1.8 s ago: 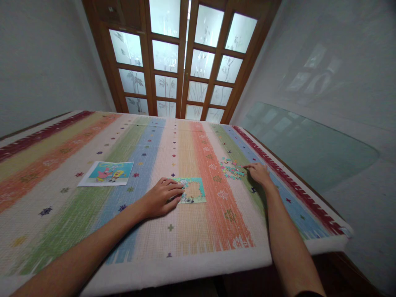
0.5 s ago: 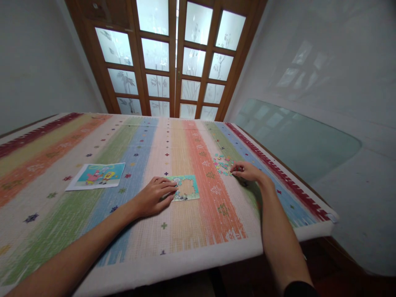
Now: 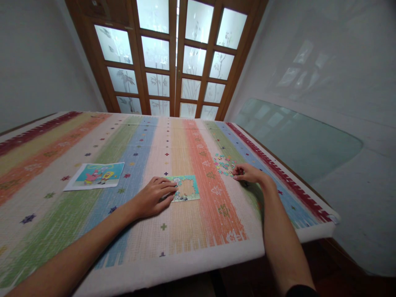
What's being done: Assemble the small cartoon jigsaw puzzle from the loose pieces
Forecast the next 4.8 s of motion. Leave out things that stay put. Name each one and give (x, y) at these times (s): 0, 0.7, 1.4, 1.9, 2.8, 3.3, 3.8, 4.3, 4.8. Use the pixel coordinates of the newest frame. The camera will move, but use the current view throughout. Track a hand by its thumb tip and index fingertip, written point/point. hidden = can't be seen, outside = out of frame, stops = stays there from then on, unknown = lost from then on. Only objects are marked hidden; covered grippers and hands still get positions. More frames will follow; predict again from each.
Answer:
small pastel jigsaw piece: (234, 173) (188, 183) (180, 188) stops
right hand: (230, 179)/(236, 176) (190, 186)/(187, 184) (181, 190)/(178, 189) (182, 189)/(178, 186) (180, 192)/(179, 194) (191, 176)/(187, 178) (231, 162)/(225, 161) (232, 169)/(229, 167) (232, 170)/(228, 169)

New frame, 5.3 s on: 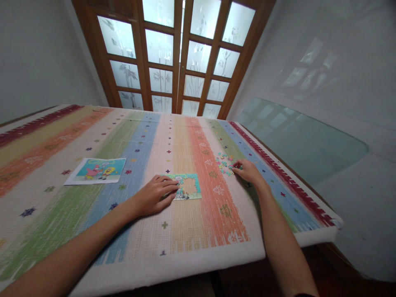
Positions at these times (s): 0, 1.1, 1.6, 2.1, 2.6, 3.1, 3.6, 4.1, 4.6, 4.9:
small turquoise patterned jigsaw piece: (231, 167) (222, 166) (184, 183) (183, 185) stops
right hand: (233, 169)/(232, 169) (222, 164)/(223, 164) (187, 184)/(184, 183) (185, 188)/(182, 187) (186, 188)/(181, 189) (185, 189)/(179, 190) (185, 189)/(178, 190) (185, 190)/(181, 193) (185, 190)/(180, 194) (186, 189)/(181, 191)

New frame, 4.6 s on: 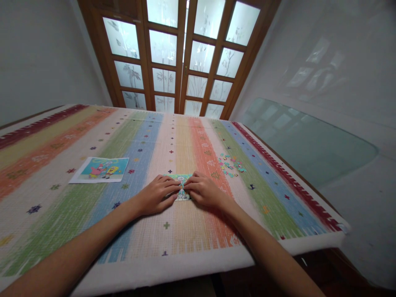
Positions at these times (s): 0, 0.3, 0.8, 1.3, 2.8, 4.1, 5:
small turquoise jigsaw piece: hidden hidden hidden hidden hidden (243, 167) (221, 167)
left hand: (176, 195)/(183, 191) (176, 196)/(183, 192) (175, 194)/(183, 191) (173, 186)/(181, 179) (178, 201)/(187, 194) unknown
right hand: (187, 191)/(182, 195) (188, 189)/(183, 192) (189, 192)/(182, 196) (186, 191)/(182, 195) (246, 160)/(238, 157) (246, 169)/(243, 169) (221, 167)/(220, 167)

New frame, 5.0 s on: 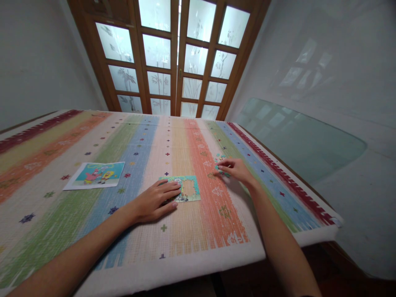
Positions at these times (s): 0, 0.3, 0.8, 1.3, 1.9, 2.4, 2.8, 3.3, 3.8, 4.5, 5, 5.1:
small turquoise jigsaw piece: (217, 167) (199, 178) (195, 180) (192, 181) (193, 181) (192, 181) (191, 181) stops
right hand: (217, 167)/(216, 168) (200, 177)/(198, 178) (195, 181)/(195, 182) (193, 182)/(191, 183) (194, 182)/(193, 183) (193, 183)/(193, 183) (190, 184)/(192, 183) (189, 182)/(192, 186) (191, 183)/(189, 185) (190, 183)/(190, 185) (190, 182)/(188, 183) (191, 181)/(188, 182)

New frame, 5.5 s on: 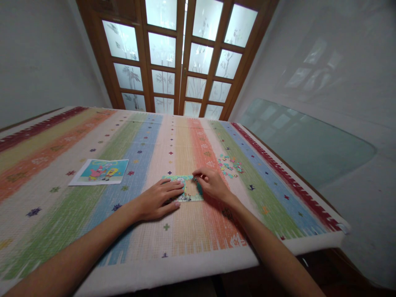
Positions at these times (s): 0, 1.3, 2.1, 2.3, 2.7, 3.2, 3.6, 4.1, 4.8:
small teal-green jigsaw piece: hidden hidden hidden hidden hidden hidden hidden (236, 167) (227, 164)
right hand: (198, 178)/(192, 177) (195, 183)/(194, 183) (197, 181)/(196, 183) (199, 176)/(196, 177) (196, 178)/(195, 180) (196, 180)/(193, 183) (213, 167)/(209, 169) (236, 168)/(233, 167) (226, 164)/(226, 163)

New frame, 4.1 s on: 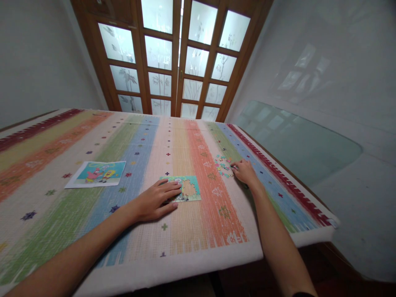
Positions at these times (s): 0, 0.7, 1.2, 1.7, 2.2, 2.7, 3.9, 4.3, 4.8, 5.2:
small teal-green jigsaw piece: (232, 167) (224, 164) (202, 180) (198, 187) (195, 191) (192, 192) (193, 192) (193, 191) (196, 184) (209, 171)
right hand: (233, 168)/(230, 167) (223, 164)/(222, 163) (204, 181)/(203, 180) (200, 187)/(197, 186) (196, 191)/(194, 189) (194, 192)/(193, 193) (195, 193)/(193, 191) (195, 193)/(194, 193) (196, 185)/(196, 186) (211, 173)/(209, 175)

